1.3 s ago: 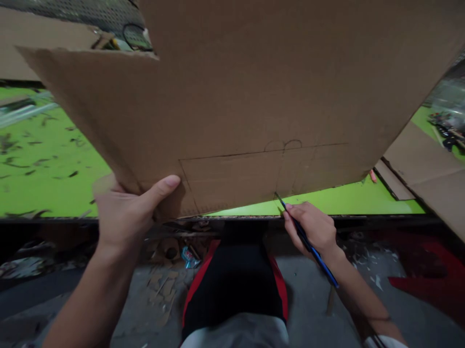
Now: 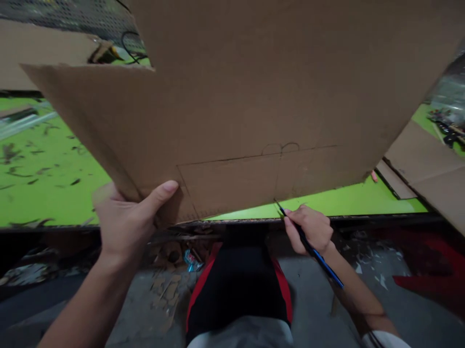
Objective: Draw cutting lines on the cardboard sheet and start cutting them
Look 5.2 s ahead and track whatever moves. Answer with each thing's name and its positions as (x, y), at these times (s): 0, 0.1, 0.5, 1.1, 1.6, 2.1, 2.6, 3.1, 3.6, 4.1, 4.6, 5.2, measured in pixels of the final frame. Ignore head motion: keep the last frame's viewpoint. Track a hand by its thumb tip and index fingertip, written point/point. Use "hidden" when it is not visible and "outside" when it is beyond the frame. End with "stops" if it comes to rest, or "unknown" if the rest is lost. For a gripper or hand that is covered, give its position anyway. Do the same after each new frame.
large notched cardboard sheet with drawn lines: (262, 102) (243, 90) (244, 89) (243, 90) (240, 91) (247, 103) (189, 12) (295, 192) (345, 206) (284, 210) (271, 195) (237, 194)
blue craft knife: (311, 248) (317, 254) (312, 230) (307, 225) (292, 228) (296, 243) (329, 259) (377, 321) outside outside outside hidden
left hand: (174, 181)/(162, 176) (171, 180)/(157, 177) (171, 178)/(155, 170) (171, 177)/(154, 163) (171, 176)/(156, 166) (166, 172)/(156, 163) (98, 180)/(88, 165) (177, 288)/(172, 264) (175, 312)/(170, 268) (163, 311)/(171, 260) (174, 286)/(193, 241) (181, 256)/(210, 230)
right hand: (287, 218)/(283, 220) (290, 220)/(286, 221) (285, 204)/(283, 204) (280, 201)/(278, 203) (273, 200)/(274, 211) (276, 211)/(278, 223) (307, 228)/(304, 218) (359, 285)/(345, 244) (383, 313)/(362, 259) (363, 305)/(337, 278) outside unknown

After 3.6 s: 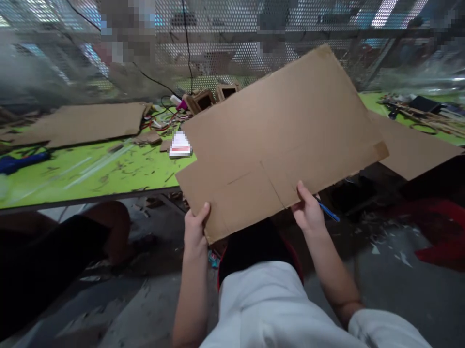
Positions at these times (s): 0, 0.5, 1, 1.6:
large notched cardboard sheet with drawn lines: (275, 143) (252, 152) (243, 144) (230, 144)
blue craft knife: (322, 206) (317, 209) (320, 214) (314, 229)
left hand: (212, 203)/(205, 201) (207, 205)/(205, 199) (209, 202)/(214, 194) (210, 196)/(223, 190)
right hand: (298, 181)/(299, 174) (291, 182)/(285, 182) (294, 189)/(277, 196) (286, 201)/(266, 203)

